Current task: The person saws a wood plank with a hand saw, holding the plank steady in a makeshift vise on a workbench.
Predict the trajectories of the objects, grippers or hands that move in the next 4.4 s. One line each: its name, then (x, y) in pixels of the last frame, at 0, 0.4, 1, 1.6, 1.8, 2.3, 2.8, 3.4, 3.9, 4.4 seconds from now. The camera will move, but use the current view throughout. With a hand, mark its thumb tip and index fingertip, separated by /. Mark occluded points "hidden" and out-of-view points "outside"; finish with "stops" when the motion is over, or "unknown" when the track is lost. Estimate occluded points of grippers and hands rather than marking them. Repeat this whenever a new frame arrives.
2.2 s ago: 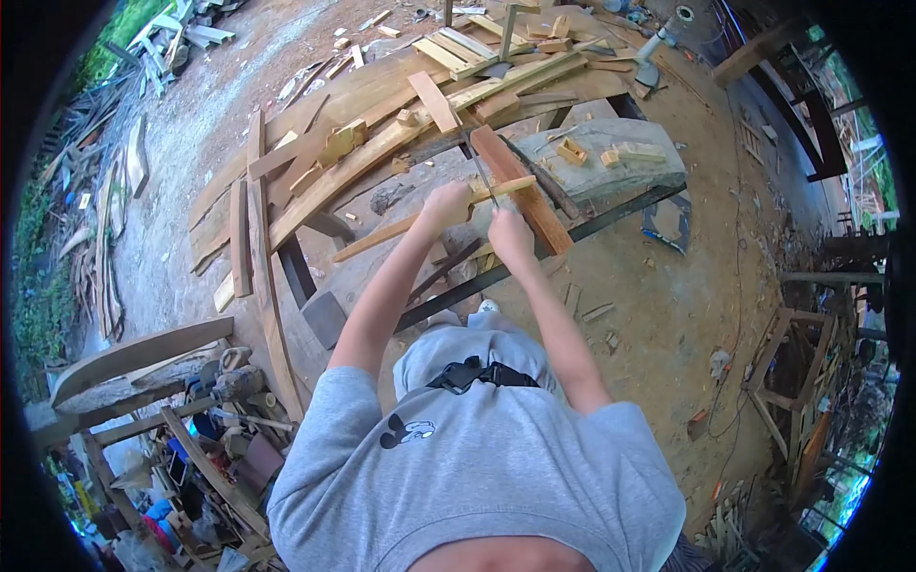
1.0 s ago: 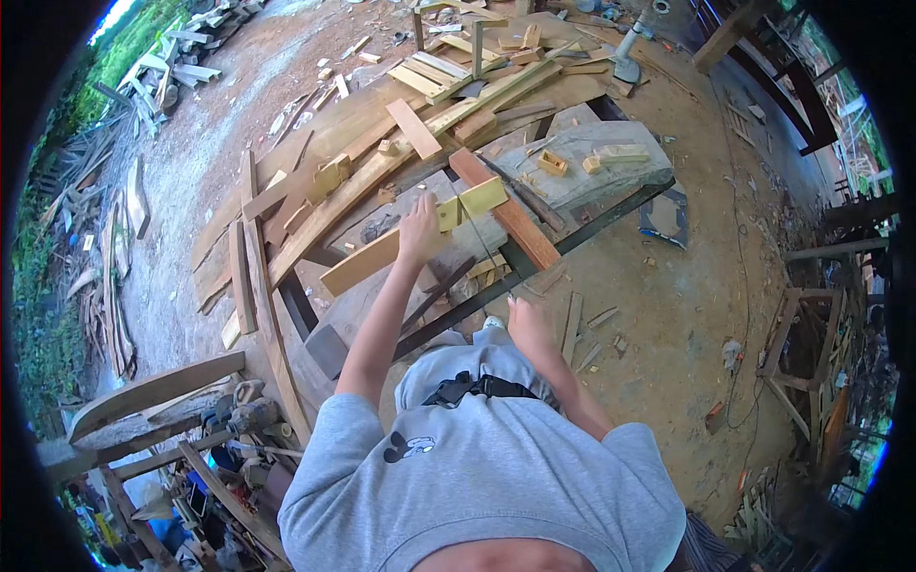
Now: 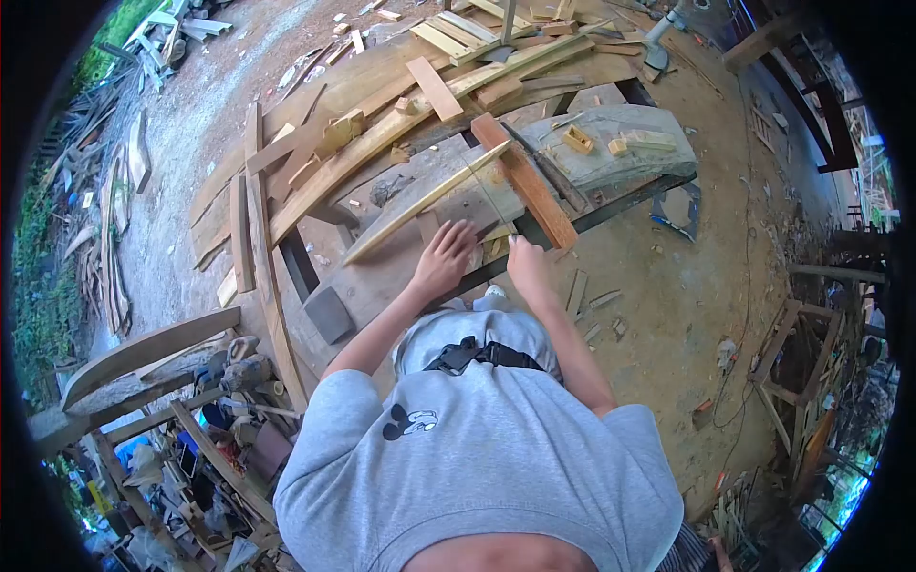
light yellow wood plank: (426, 199) (422, 184) (443, 210) (437, 206) (435, 202) (431, 206) (432, 205) (430, 206) (431, 203) (436, 210)
hand saw with blue handle: (491, 200) (480, 192) (510, 213) (499, 190) (515, 223) (511, 211) (502, 197) (485, 171) (496, 188) (495, 182)
left hand: (467, 260)/(476, 235) (437, 190)/(430, 166) (463, 220)/(454, 204) (473, 211)/(461, 205) (472, 208)/(459, 204) (470, 212)/(459, 207) (470, 212)/(460, 207) stops
right hand: (512, 240)/(517, 251) (501, 233)/(507, 246) (532, 263)/(535, 277) (515, 232)/(521, 244) (531, 266)/(536, 277) (525, 249)/(530, 261) (522, 244)/(526, 255) (510, 222)/(516, 235) (520, 239)/(526, 250) (512, 232)/(517, 244)

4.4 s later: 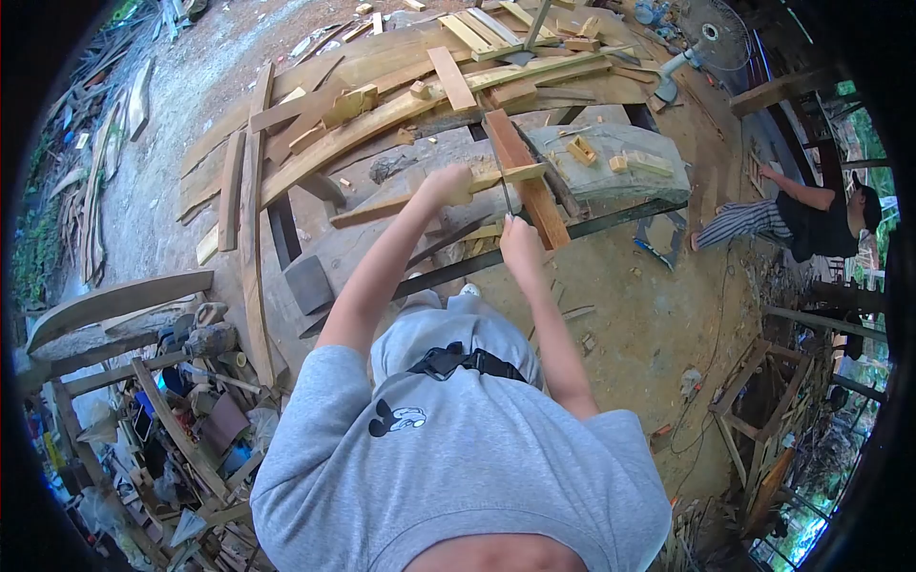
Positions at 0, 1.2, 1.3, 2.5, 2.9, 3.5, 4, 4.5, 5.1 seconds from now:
hand saw with blue handle: (501, 174) (499, 194) (499, 194) (508, 194) (511, 201) (508, 195) (513, 196) (507, 207) (505, 198)
left hand: (464, 196)/(461, 190) (472, 208)/(463, 178) (471, 213)/(464, 183) (473, 202)/(472, 174) (471, 200)/(470, 174) (471, 204)/(469, 178) (469, 205)/(471, 177) (481, 203)/(479, 173) (477, 198)/(476, 173)

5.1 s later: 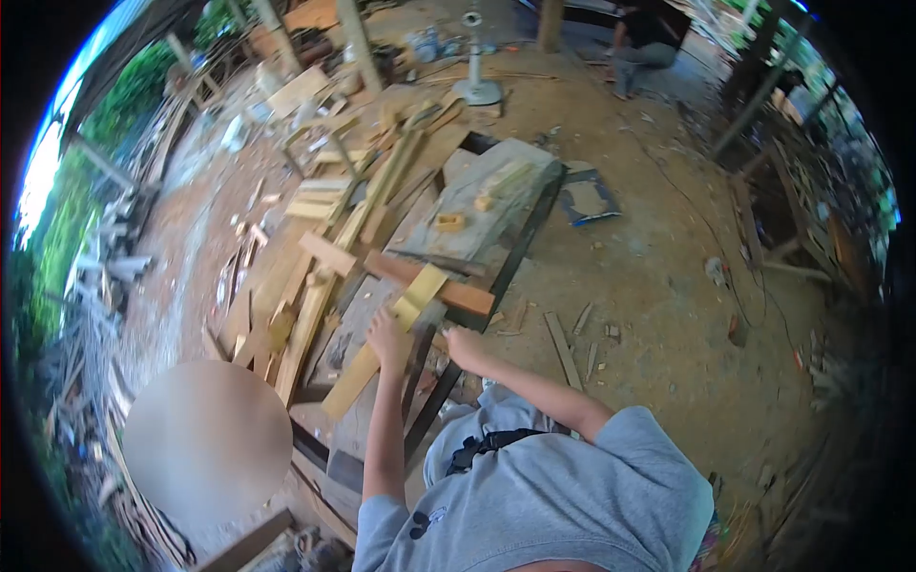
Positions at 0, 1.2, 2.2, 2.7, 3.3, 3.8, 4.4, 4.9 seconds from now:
left hand: (405, 328)/(388, 314) (408, 327)/(392, 315) (406, 328)/(387, 313) (408, 329)/(387, 311) outside unknown

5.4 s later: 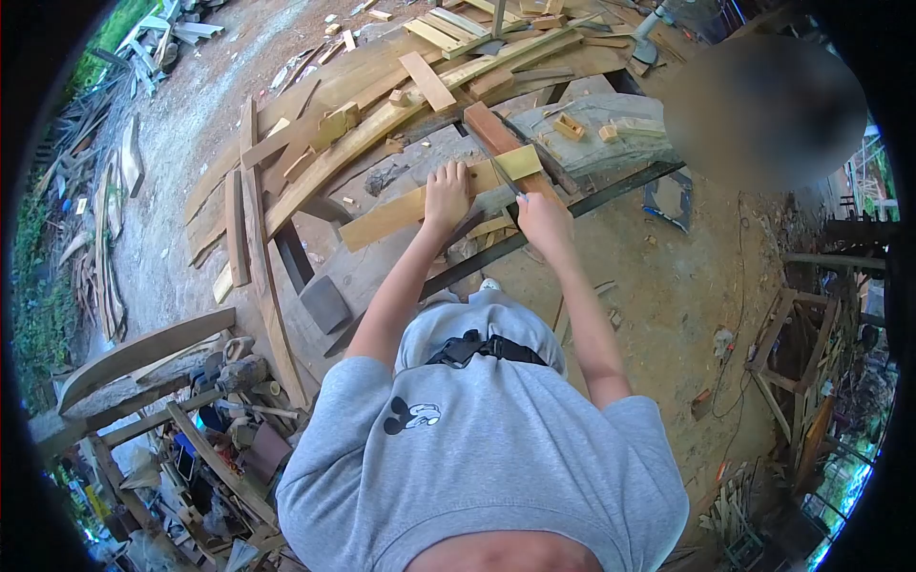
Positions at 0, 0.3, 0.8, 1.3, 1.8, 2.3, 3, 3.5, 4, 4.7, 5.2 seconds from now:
hand saw with blue handle: (502, 172) (498, 168) (499, 186) (497, 192) (507, 189) (512, 207) (514, 221) (517, 225) (497, 175) (497, 180) (508, 211)
left hand: (468, 191)/(459, 168) (471, 192)/(459, 170) (489, 204)/(473, 188) (472, 209)/(461, 184) (490, 205)/(465, 179) (481, 202)/(465, 173) stops
right hand: (521, 199)/(528, 211) (520, 201)/(527, 211) (511, 226)/(513, 225) (508, 229)/(511, 233) (518, 221)/(521, 227) (523, 246)/(525, 255) (534, 281)/(537, 291) (539, 282)/(543, 291) (503, 197)/(504, 204) (504, 202)/(506, 212) (517, 248)/(520, 256)

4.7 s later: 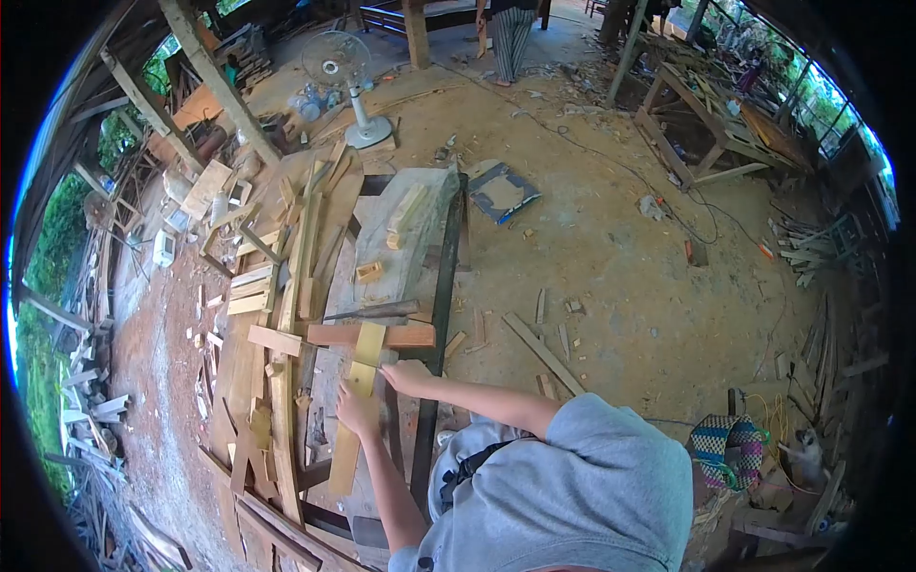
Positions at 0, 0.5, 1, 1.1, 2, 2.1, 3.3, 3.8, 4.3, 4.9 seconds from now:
light yellow wood plank: (355, 406) (354, 406) (350, 405) (349, 406) (339, 404) stops
hand saw with blue handle: (364, 365) (394, 371) (392, 377) (391, 377) (362, 366) (353, 363) (344, 358) stops
left hand: (369, 388)/(348, 383) (368, 389)/(347, 385) (366, 385)/(350, 381) (365, 385)/(351, 381) (355, 382)/(341, 387) stops
right hand: (382, 372)/(392, 374) (425, 384)/(434, 385) (423, 384)/(431, 384) (422, 384)/(431, 384) (395, 380)/(397, 377) (385, 376)/(385, 373) (374, 372)/(378, 372) (366, 371)/(369, 371) (371, 371)/(370, 366) (362, 370)/(363, 366)

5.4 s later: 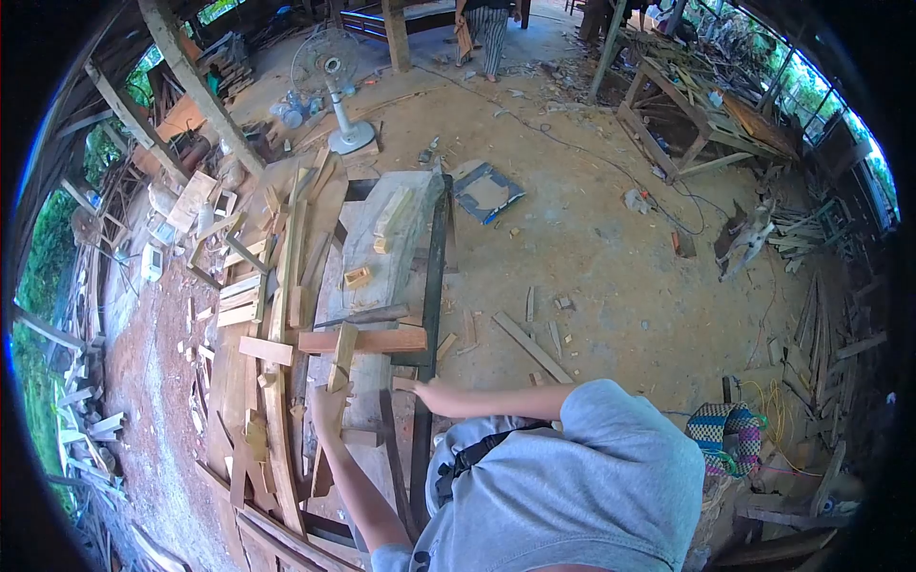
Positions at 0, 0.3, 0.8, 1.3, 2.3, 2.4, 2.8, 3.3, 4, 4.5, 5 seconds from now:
light yellow wood plank: (331, 408) (335, 411) (336, 410) (341, 411) (346, 422) (341, 421) (351, 426) (344, 429) stops
hand saw with blue handle: (378, 382) (358, 373) (359, 375) (365, 376) (338, 305) (344, 294) (362, 369) (361, 380) (345, 382) stops
left hand: (352, 385)/(347, 387) (355, 391)/(346, 395) (360, 392)/(345, 390) (361, 396)/(343, 386) (359, 394)/(333, 388) (356, 395)/(329, 387) (357, 397)/(340, 395) (354, 406)/(335, 399) (353, 401)/(336, 402) (354, 401)/(332, 402) (343, 394)/(322, 396)
right hand: (418, 394)/(421, 393) (390, 384)/(399, 384) (386, 383)/(396, 385) (392, 388)/(401, 386) (378, 340)/(389, 350) (382, 328)/(394, 340) (401, 381)/(413, 384) (403, 392)/(416, 391) (381, 392)/(397, 392) (384, 392)/(400, 388) (386, 386)/(399, 382)

